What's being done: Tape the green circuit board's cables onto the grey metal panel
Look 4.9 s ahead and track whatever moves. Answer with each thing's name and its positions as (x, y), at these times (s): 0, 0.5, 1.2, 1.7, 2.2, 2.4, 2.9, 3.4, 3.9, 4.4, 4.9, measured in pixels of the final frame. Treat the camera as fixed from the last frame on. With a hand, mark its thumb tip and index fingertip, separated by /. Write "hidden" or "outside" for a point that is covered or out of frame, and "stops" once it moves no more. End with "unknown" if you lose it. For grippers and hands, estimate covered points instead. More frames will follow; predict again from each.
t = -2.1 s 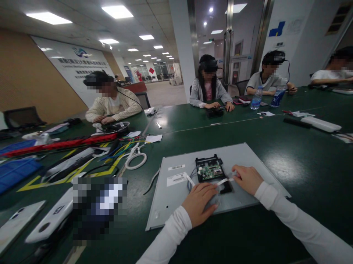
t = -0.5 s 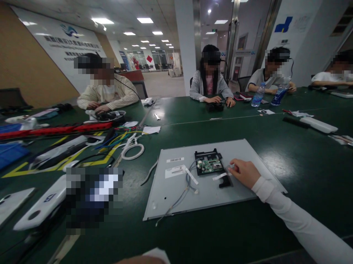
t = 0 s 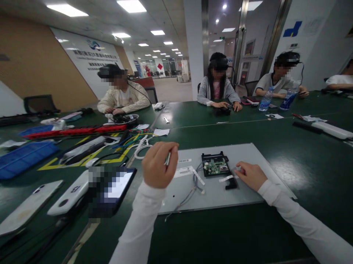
white tape strip: (162, 167) (163, 165) (161, 172) (160, 176) (161, 174) (160, 175) (161, 170) (161, 165) (161, 165) (160, 167) (180, 151)
left hand: (175, 157)/(178, 152) (162, 166)/(162, 166) (162, 177)/(160, 171) (161, 184)/(158, 178) (160, 180)/(158, 178) (158, 179)/(157, 178) (159, 174)/(158, 172) (160, 168)/(159, 167) (158, 168)/(158, 168) (156, 170)/(156, 171) (174, 157)/(174, 158)
right hand: (236, 171)/(237, 168) (235, 171)/(235, 169) (241, 177)/(240, 173) (244, 179)/(242, 174) (243, 180)/(241, 175) (243, 180)/(241, 176) (241, 182)/(238, 177) (231, 157)/(229, 156) (228, 150)/(228, 146) stops

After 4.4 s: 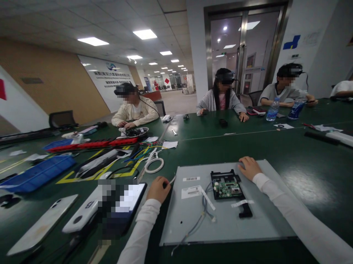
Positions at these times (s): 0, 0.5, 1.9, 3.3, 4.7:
white tape strip: (172, 180) (193, 165) (214, 170) (214, 173) (214, 173)
left hand: (168, 183)/(168, 184) (187, 171)/(187, 172) (208, 177)/(210, 176) (202, 178)/(207, 180) (204, 180)/(211, 181)
right hand: (240, 166)/(240, 162) (240, 164)/(239, 161) (220, 165)/(220, 164) (223, 165)/(222, 164) (223, 169)/(219, 170)

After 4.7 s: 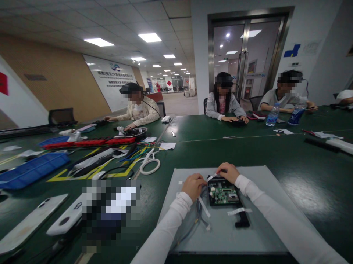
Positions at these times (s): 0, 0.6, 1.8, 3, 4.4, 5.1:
left hand: (201, 184)/(207, 185) (201, 184)/(207, 185) (199, 184)/(203, 188) (193, 188)/(200, 190) (187, 190)/(194, 186) (201, 206)/(203, 187)
right hand: (221, 173)/(217, 174) (221, 173)/(217, 175) (222, 172)/(218, 176) (221, 176)/(216, 177) (227, 169)/(223, 170) (246, 186)/(241, 176)

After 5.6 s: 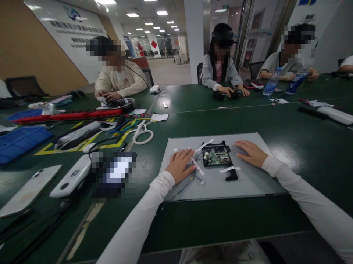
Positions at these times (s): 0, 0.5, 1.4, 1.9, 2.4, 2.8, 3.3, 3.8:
grey metal panel: (220, 166) (220, 166) (214, 164) (214, 165) (221, 155) (223, 156) (232, 162) (261, 166)
left hand: (195, 166)/(196, 152) (195, 165)/(196, 151) (200, 202)/(208, 163) (199, 203)/(211, 166) (196, 177)/(203, 158) (197, 179)/(202, 158) (199, 173)/(203, 156) (217, 153)/(220, 139)
right hand: (238, 154)/(234, 144) (238, 154)/(233, 144) (241, 195)/(230, 159) (242, 204)/(230, 166) (241, 170)/(236, 150) (246, 131)/(250, 126) (258, 141)/(261, 141) (289, 159)/(296, 148)

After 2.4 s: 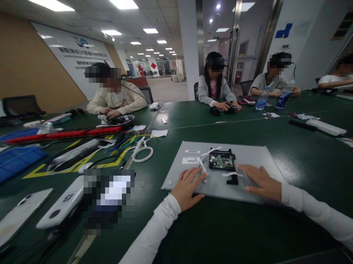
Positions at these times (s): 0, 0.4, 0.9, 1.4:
grey metal panel: (226, 172) (227, 171) (236, 177) (266, 181)
left hand: (202, 196)/(208, 175) (203, 198)/(207, 175) (204, 191)/(208, 173) (221, 169)/(222, 155)
right hand: (247, 187)/(240, 165) (247, 145)/(249, 139) (259, 155)/(262, 154) (293, 172)/(297, 160)

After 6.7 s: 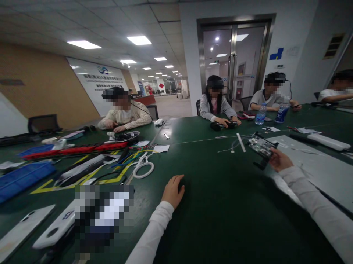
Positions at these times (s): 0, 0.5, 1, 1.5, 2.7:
green circuit board in black bracket with cables: hidden (218, 181) (218, 188) stops
white tape strip: (241, 142) (241, 142) (241, 142) (192, 193) hidden
left hand: (183, 185)/(185, 176) (169, 177)/(168, 172) (169, 178)/(172, 178) (187, 191)/(188, 189) unknown

